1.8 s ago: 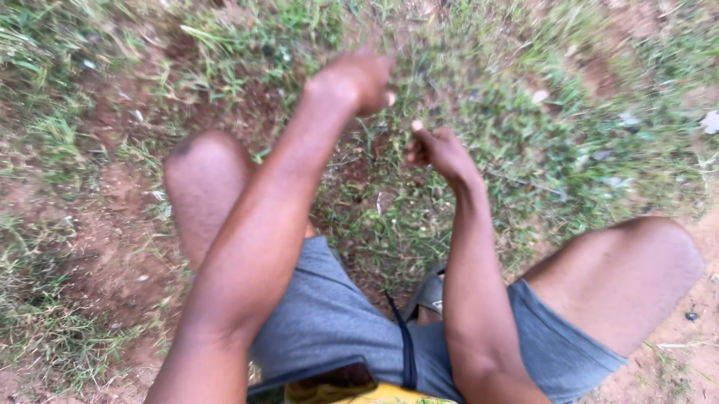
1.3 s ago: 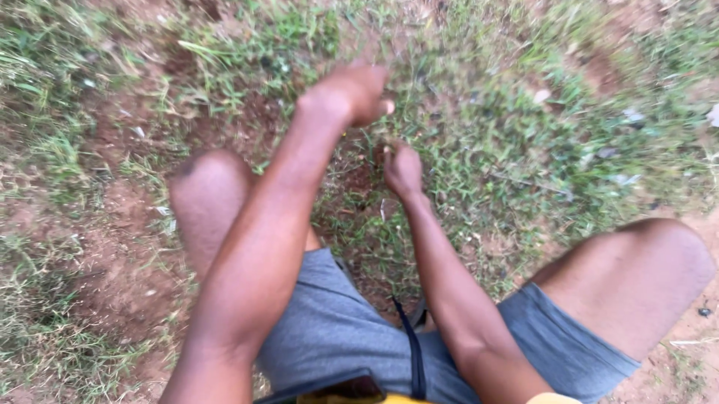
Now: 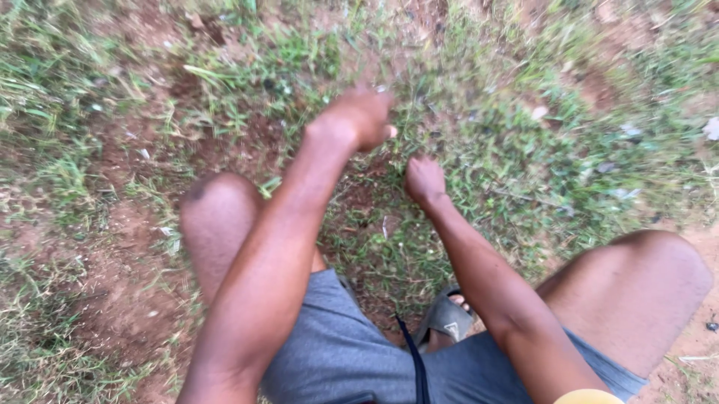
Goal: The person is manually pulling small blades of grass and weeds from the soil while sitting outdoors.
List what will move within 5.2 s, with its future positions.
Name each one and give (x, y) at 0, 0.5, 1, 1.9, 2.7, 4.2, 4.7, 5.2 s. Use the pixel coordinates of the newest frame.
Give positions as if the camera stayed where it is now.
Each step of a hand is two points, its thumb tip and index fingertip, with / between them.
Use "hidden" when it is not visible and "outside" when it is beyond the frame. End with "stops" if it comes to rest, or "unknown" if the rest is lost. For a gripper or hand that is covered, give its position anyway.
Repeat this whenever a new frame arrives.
right hand: (420, 173)/(416, 174) (395, 155)/(396, 175) (391, 158)/(391, 175) (392, 149)/(401, 164) (391, 155)/(391, 166) (355, 167)/(352, 155) (391, 162)/(403, 147) (385, 158)/(396, 146)

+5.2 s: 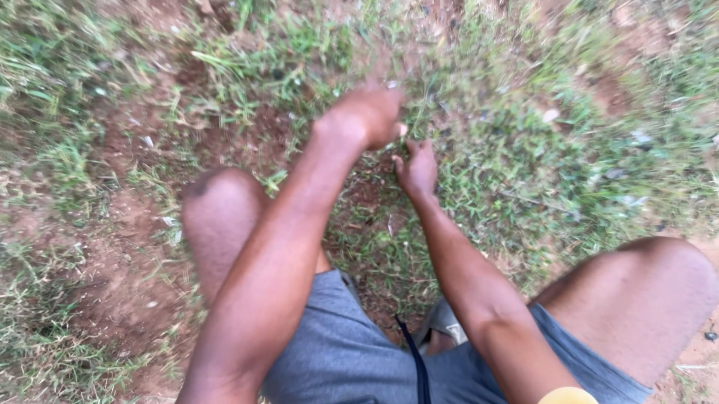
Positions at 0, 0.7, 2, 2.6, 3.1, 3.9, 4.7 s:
right hand: (394, 158)/(405, 145) (409, 151)/(410, 145) (393, 155)/(404, 143) (402, 142)/(401, 142) (389, 135)/(392, 149) (391, 147)/(398, 148) (401, 148)/(403, 160)

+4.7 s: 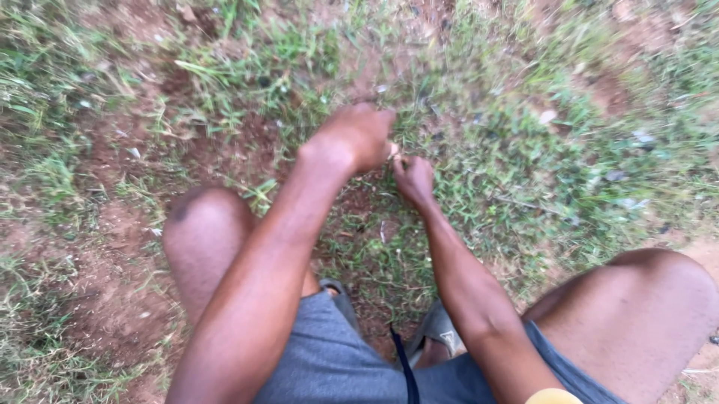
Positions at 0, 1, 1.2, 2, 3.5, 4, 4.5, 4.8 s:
small grass tuft: hidden (407, 160) (398, 168) (417, 185) hidden hidden hidden hidden
left hand: (379, 142)/(382, 130) (388, 143)/(384, 131) (386, 149)/(381, 134) (382, 143)/(383, 117) (391, 136)/(391, 125) (397, 138)/(394, 124) (393, 141)/(392, 129) (393, 145)/(386, 130)
right hand: (396, 155)/(398, 168) (405, 154)/(401, 169) (403, 166)/(399, 184) (441, 157)/(424, 167) (389, 138)/(385, 145) (383, 133)/(383, 138) (399, 143)/(395, 152) (412, 151)/(409, 153)

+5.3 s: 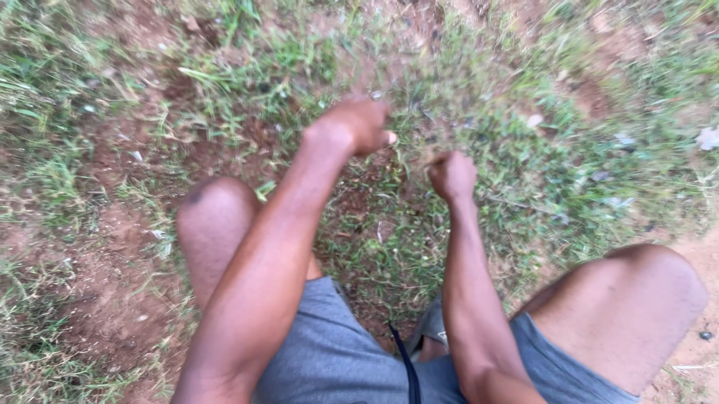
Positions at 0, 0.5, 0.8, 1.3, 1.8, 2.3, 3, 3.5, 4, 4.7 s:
right hand: (418, 161)/(416, 159) (381, 160)/(383, 154) (372, 153)/(373, 150) (378, 144)/(374, 151) (383, 150)/(378, 152) (408, 142)/(405, 141) (376, 177)/(375, 162) (350, 215)/(348, 210) (381, 188)/(391, 170) (378, 168)/(399, 177)

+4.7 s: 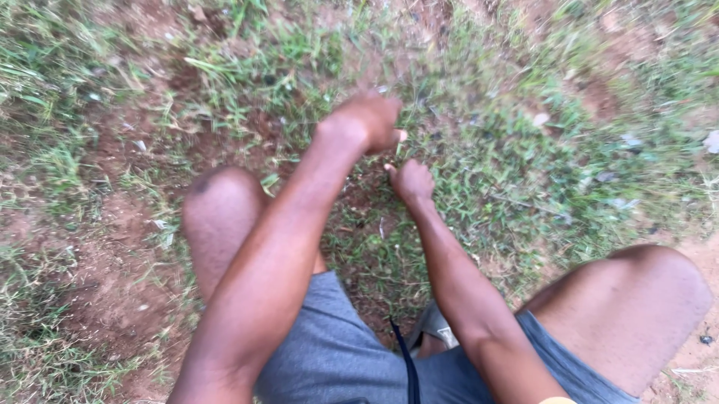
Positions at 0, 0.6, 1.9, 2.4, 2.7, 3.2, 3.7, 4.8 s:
grass tuft with soil-covered roots: hidden (399, 174) (404, 174) (405, 176) (409, 176) (411, 150) (397, 166) hidden
left hand: (392, 138)/(387, 126) (397, 143)/(391, 126) (400, 143)/(399, 116) (401, 142)/(392, 125) (398, 142)/(391, 127) (393, 141)/(384, 136) (397, 139)/(389, 132) (409, 143)/(400, 124)
right hand: (385, 167)/(406, 176) (391, 174)/(390, 183) (398, 178)/(396, 187) (412, 177)/(411, 190) (416, 180)/(413, 185) (426, 151)/(416, 154) (408, 172)/(402, 179) (346, 234)/(338, 227)

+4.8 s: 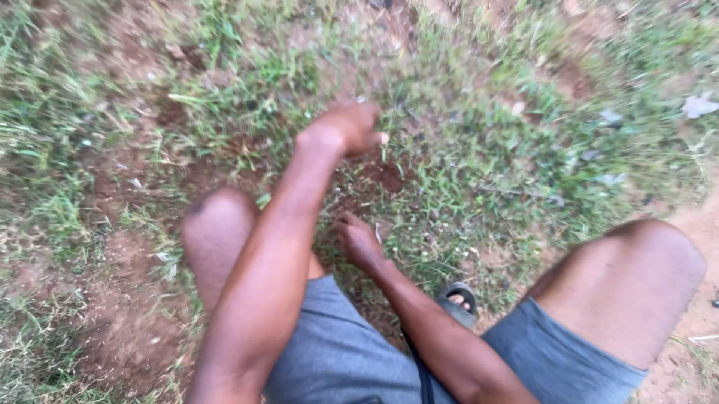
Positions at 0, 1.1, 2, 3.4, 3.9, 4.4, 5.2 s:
left hand: (383, 138)/(373, 122) (380, 197)/(382, 188) (383, 201)/(382, 197) (394, 218)/(388, 201) (397, 217)/(396, 213) (393, 243)/(391, 240) (402, 268)/(400, 266)
right hand: (341, 235)/(333, 230) (489, 151)/(499, 152) (500, 155)/(492, 142) (476, 172)/(468, 152) (470, 170)/(463, 153) stops

